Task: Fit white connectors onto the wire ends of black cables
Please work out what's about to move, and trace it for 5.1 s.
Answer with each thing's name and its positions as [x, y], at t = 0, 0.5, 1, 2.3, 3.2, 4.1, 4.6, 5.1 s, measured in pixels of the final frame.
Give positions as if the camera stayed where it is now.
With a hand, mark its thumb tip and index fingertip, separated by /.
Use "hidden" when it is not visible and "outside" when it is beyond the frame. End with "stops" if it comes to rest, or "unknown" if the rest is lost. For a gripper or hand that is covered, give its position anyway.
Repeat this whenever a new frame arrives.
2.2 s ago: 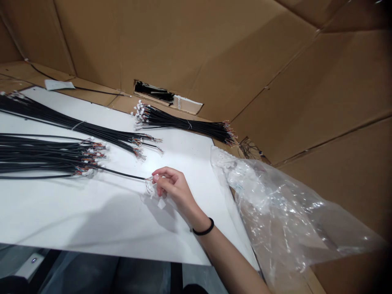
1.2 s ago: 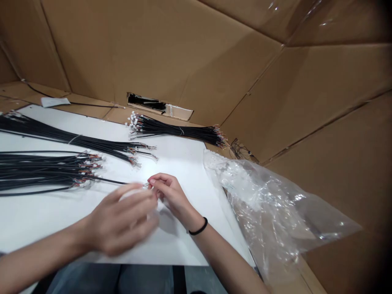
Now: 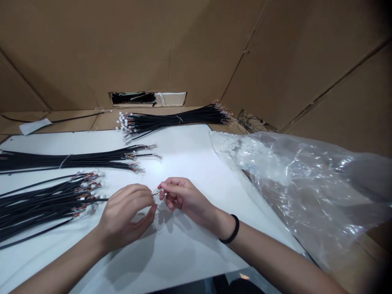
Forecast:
small white connector: [161, 190] [161, 190] [160, 189] [160, 190] [159, 190] [159, 196] stops
left hand: [153, 203]/[157, 204] [156, 203]/[157, 204] [153, 199]/[153, 210] [153, 194]/[157, 191] [150, 195]/[153, 195] [148, 205]/[158, 201] [147, 206]/[156, 201] [151, 199]/[158, 194]
right hand: [160, 184]/[161, 193] [160, 184]/[162, 193] [160, 184]/[162, 193] [160, 182]/[162, 190] [157, 187]/[161, 196] [157, 188]/[168, 203] [156, 189]/[165, 205] [156, 189]/[165, 205]

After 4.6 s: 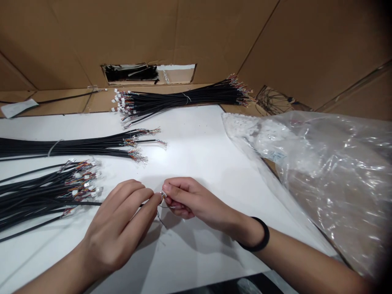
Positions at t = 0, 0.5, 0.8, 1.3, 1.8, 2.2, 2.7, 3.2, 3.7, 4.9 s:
black cable with colored wire ends: [96, 204] [97, 204] [99, 204] [98, 205] [91, 207] [89, 211] [85, 222] [79, 224] [80, 224] [86, 220]
small white connector: [164, 194] [163, 195] [161, 195] [161, 196] [169, 181] [166, 184] [166, 187] [165, 188] [165, 191] [164, 198]
left hand: [150, 205]/[161, 199] [154, 195]/[163, 193] [155, 197]/[164, 201] [155, 198]/[158, 202] [154, 200]/[159, 193] [158, 199]/[165, 195] [157, 199]/[156, 191] [156, 192]/[159, 190] [150, 203]/[155, 198] [152, 209]/[160, 199]
right hand: [160, 185]/[172, 202] [160, 185]/[172, 202] [157, 190]/[172, 206] [156, 192]/[173, 206] [166, 174]/[178, 186] [163, 178]/[176, 189] [161, 181]/[172, 192] [161, 183]/[173, 193] [161, 184]/[173, 201] [161, 188]/[171, 207]

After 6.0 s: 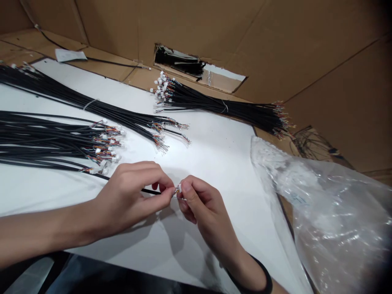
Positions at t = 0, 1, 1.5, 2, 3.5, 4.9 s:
left hand: [171, 184]/[170, 193] [175, 186]/[166, 194] [174, 187]/[166, 196] [173, 187]/[168, 196] [170, 181]/[169, 189] [167, 177]/[182, 190]
right hand: [180, 180]/[181, 202] [178, 180]/[180, 200] [175, 185]/[177, 203] [174, 184]/[176, 201] [174, 179]/[174, 193] [174, 172]/[176, 187]

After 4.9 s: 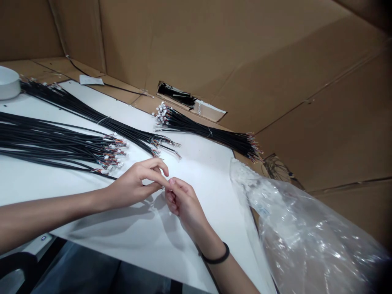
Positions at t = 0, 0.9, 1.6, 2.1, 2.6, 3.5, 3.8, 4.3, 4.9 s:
left hand: [163, 180]/[173, 190] [168, 189]/[165, 192] [168, 191]/[161, 192] [167, 188]/[163, 191] [167, 186]/[163, 191] [165, 186]/[164, 191] [164, 185]/[162, 191] [166, 185]/[165, 181] [164, 180]/[166, 176]

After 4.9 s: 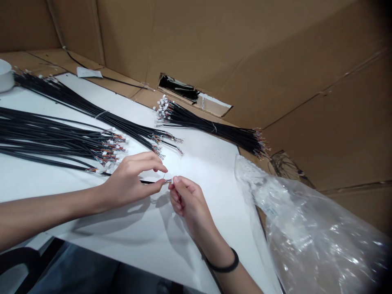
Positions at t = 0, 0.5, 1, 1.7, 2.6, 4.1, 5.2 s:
black cable with colored wire ends: [107, 174] [110, 175] [111, 176] [111, 178] [111, 179] [97, 180] [96, 182]
small white connector: [172, 180] [172, 183] [170, 187] [167, 190] hidden [169, 190] [165, 193]
left hand: [164, 178]/[167, 174] [166, 184]/[173, 184] [162, 188]/[170, 173] [157, 190]/[172, 187] [161, 189]/[172, 195] [160, 189]/[168, 181] [160, 191]/[165, 182]
right hand: [173, 175]/[170, 190] [173, 175]/[171, 191] [170, 179]/[171, 195] [166, 183]/[168, 199] [164, 189]/[170, 202] [167, 189]/[166, 191] [162, 193]/[161, 195]

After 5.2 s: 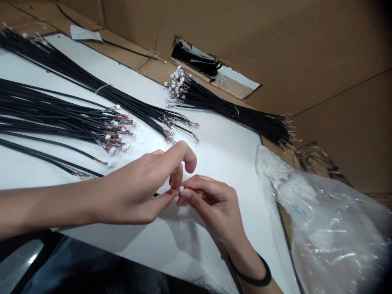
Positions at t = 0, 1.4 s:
black cable with colored wire ends: [95, 174] [105, 161]
small white connector: [181, 189] [192, 170]
left hand: [177, 189]/[186, 180] [178, 175]/[178, 176]
right hand: [179, 190]/[177, 192] [194, 173]/[186, 167]

